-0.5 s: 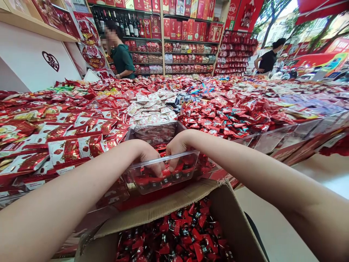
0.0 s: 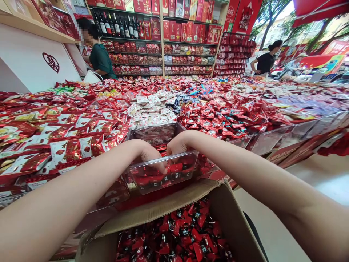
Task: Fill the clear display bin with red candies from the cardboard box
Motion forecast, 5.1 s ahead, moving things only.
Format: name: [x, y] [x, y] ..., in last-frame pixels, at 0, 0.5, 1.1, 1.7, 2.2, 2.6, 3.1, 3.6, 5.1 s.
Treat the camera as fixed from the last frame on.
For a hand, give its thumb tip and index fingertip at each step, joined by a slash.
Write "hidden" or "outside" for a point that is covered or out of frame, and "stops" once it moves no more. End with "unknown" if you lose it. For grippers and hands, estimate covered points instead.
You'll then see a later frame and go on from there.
right hand: [176, 168]/[175, 167] [177, 168]/[176, 164] [178, 169]/[175, 162] [179, 169]/[178, 163] [183, 162]/[178, 164] [185, 253]/[175, 234] [175, 248]/[176, 249] [194, 166]/[193, 177] [168, 169]/[166, 168]

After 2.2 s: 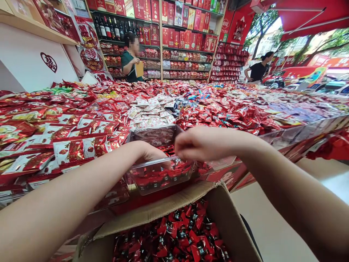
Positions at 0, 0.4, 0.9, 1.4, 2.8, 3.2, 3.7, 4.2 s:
left hand: [172, 172]/[163, 177] [173, 170]/[163, 177] [175, 170]/[168, 180] [172, 169]/[166, 177] [165, 175]/[169, 175] [163, 175]/[169, 171] [168, 173]/[170, 173] [172, 166]/[164, 178]
right hand: [184, 162]/[178, 165] [184, 255]/[173, 236] [174, 250]/[174, 251] [194, 165]/[192, 176] [168, 170]/[165, 170] [168, 171]/[157, 167] [176, 170]/[167, 166] [177, 168]/[176, 166]

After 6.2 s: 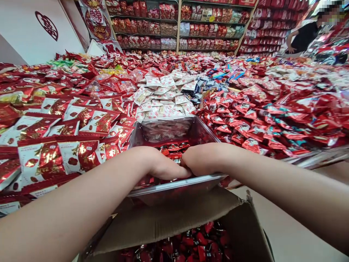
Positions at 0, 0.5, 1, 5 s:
right hand: [194, 176]/[190, 176] [194, 180]/[187, 173] [194, 179]/[187, 172] outside

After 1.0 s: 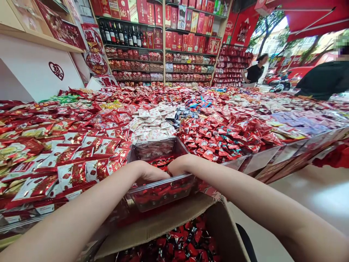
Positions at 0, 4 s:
left hand: [177, 187]/[173, 199] [189, 182]/[184, 196]
right hand: [176, 184]/[173, 181] [203, 251]/[207, 255]

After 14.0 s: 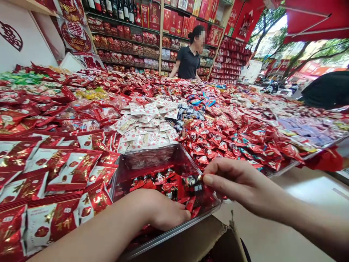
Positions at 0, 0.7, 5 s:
left hand: [193, 227]/[192, 228] [197, 209]/[187, 212] [190, 214]/[189, 211]
right hand: [204, 178]/[207, 188] [132, 168]/[129, 172] [171, 187]/[171, 193]

